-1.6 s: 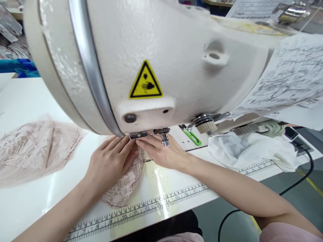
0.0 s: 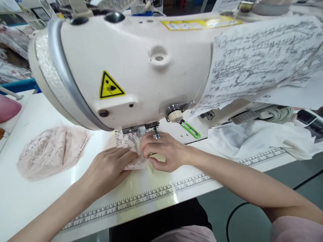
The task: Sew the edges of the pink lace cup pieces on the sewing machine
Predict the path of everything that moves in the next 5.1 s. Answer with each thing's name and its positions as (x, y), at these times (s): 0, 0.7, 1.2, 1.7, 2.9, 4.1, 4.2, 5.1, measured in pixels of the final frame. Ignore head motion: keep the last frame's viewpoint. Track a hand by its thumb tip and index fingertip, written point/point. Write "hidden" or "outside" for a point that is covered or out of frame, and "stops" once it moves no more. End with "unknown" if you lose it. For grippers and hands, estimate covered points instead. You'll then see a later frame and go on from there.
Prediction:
pink lace cup piece: (127, 145) (123, 145) (121, 144) (123, 143) (118, 143) stops
left hand: (133, 164)/(136, 157) (136, 163)/(135, 151) (135, 159)/(134, 149) (136, 159)/(137, 145) (124, 154)/(128, 153) (130, 153)/(135, 138) (130, 154)/(135, 139) (130, 152)/(134, 146)
right hand: (150, 156)/(148, 159) (143, 148)/(139, 153) (141, 149)/(138, 152) (143, 144)/(141, 148) (140, 145)/(137, 152) (141, 138)/(138, 142) (140, 138)/(137, 140) (144, 135)/(138, 138)

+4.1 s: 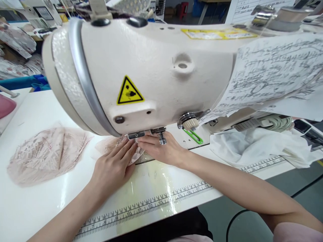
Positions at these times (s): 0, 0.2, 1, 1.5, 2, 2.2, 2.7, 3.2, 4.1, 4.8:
left hand: (133, 158)/(138, 143) (133, 158)/(138, 143) (133, 157)/(137, 150) (128, 155)/(133, 150) (125, 154)/(133, 143) (125, 154)/(132, 143) (130, 156)/(135, 143) (133, 155)/(135, 142) (133, 155)/(138, 147) (130, 153)/(133, 145)
right hand: (144, 143)/(141, 146) (144, 142)/(140, 144) (147, 139)/(140, 142) (141, 145)/(137, 146) (138, 150)/(136, 155) (138, 150)/(135, 155) (141, 146)/(138, 151) (146, 141)/(142, 147) unknown

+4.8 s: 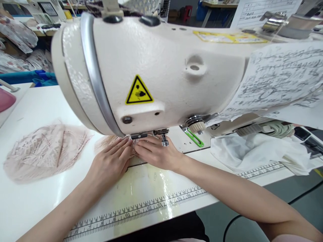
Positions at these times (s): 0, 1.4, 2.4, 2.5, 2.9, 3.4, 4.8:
left hand: (130, 154)/(134, 146) (130, 153)/(135, 141) (132, 154)/(136, 142) (132, 154)/(137, 141) (133, 155)/(139, 141) (132, 152)/(138, 140) (129, 151)/(132, 142)
right hand: (144, 145)/(140, 148) (141, 148)/(134, 154) (144, 146)/(139, 151) (146, 145)/(140, 150) (148, 141)/(144, 147) (144, 140)/(140, 141) (146, 148)/(136, 144)

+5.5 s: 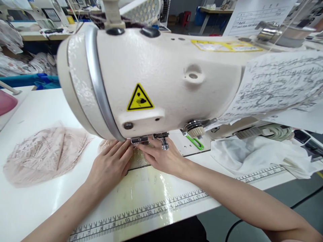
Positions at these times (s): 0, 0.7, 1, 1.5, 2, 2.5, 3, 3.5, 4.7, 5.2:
pink lace cup piece: (112, 144) (114, 144) (113, 144) (112, 144) (112, 144) (111, 144) (111, 143) (113, 143) (115, 142) (123, 140)
left hand: (130, 156)/(133, 146) (131, 156)/(138, 143) (131, 157)/(139, 143) (131, 157)/(140, 144) (131, 157)/(139, 144) (131, 156)/(139, 143) (132, 156)/(137, 144) (132, 156)/(137, 142) (130, 155)/(135, 140) (131, 146)/(131, 139)
right hand: (146, 150)/(135, 143) (149, 145)/(139, 140) (151, 146)/(139, 141) (151, 146)/(140, 141) (151, 146)/(140, 142) (150, 147)/(140, 143) (150, 147)/(137, 143) (152, 149)/(139, 142) (150, 145)/(141, 142) (154, 137)/(149, 136)

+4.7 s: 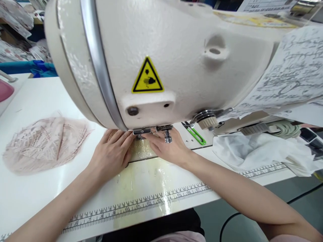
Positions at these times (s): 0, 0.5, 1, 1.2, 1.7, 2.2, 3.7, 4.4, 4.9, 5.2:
pink lace cup piece: (115, 134) (124, 132) (122, 129) (122, 129) (122, 129) (122, 129) hidden hidden hidden hidden
pink lace cup piece: (47, 145) (47, 145) (47, 145) (56, 141) outside (151, 167) (127, 156) (128, 154) (129, 149) (129, 146)
left hand: (131, 147)/(136, 132) (132, 139)/(131, 131) (99, 124)/(96, 122) (72, 149)/(56, 132) outside (149, 179)/(150, 156) (136, 148)/(141, 135) (137, 149)/(143, 134) (120, 173)/(127, 164) (125, 163)/(127, 156)
right hand: (151, 138)/(142, 135) (155, 130)/(151, 129) (163, 127)/(152, 123) (161, 129)/(150, 124) (157, 130)/(152, 133) (158, 135)/(148, 141) (152, 138)/(144, 139) (152, 138)/(144, 138) (153, 142)/(142, 145) (148, 147)/(143, 149)

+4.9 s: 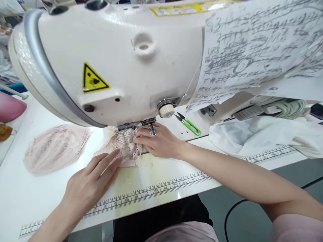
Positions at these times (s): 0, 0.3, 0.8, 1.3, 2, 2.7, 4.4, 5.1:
pink lace cup piece: (123, 146) (121, 143) (124, 145) (121, 144) (120, 144) (117, 146) (120, 141) (116, 141)
left hand: (116, 168)/(121, 159) (117, 158)/(120, 152) (122, 145)/(126, 150) (126, 148)/(136, 136) (125, 148)/(136, 136) (114, 149)/(132, 134) (126, 147)/(132, 133) (125, 149)/(134, 137)
right hand: (145, 138)/(135, 141) (140, 143)/(136, 145) (140, 141)/(140, 146) (138, 142)/(138, 145) (137, 142)/(138, 146) (132, 150)/(130, 151) (142, 135)/(138, 138) (141, 134)/(137, 138)

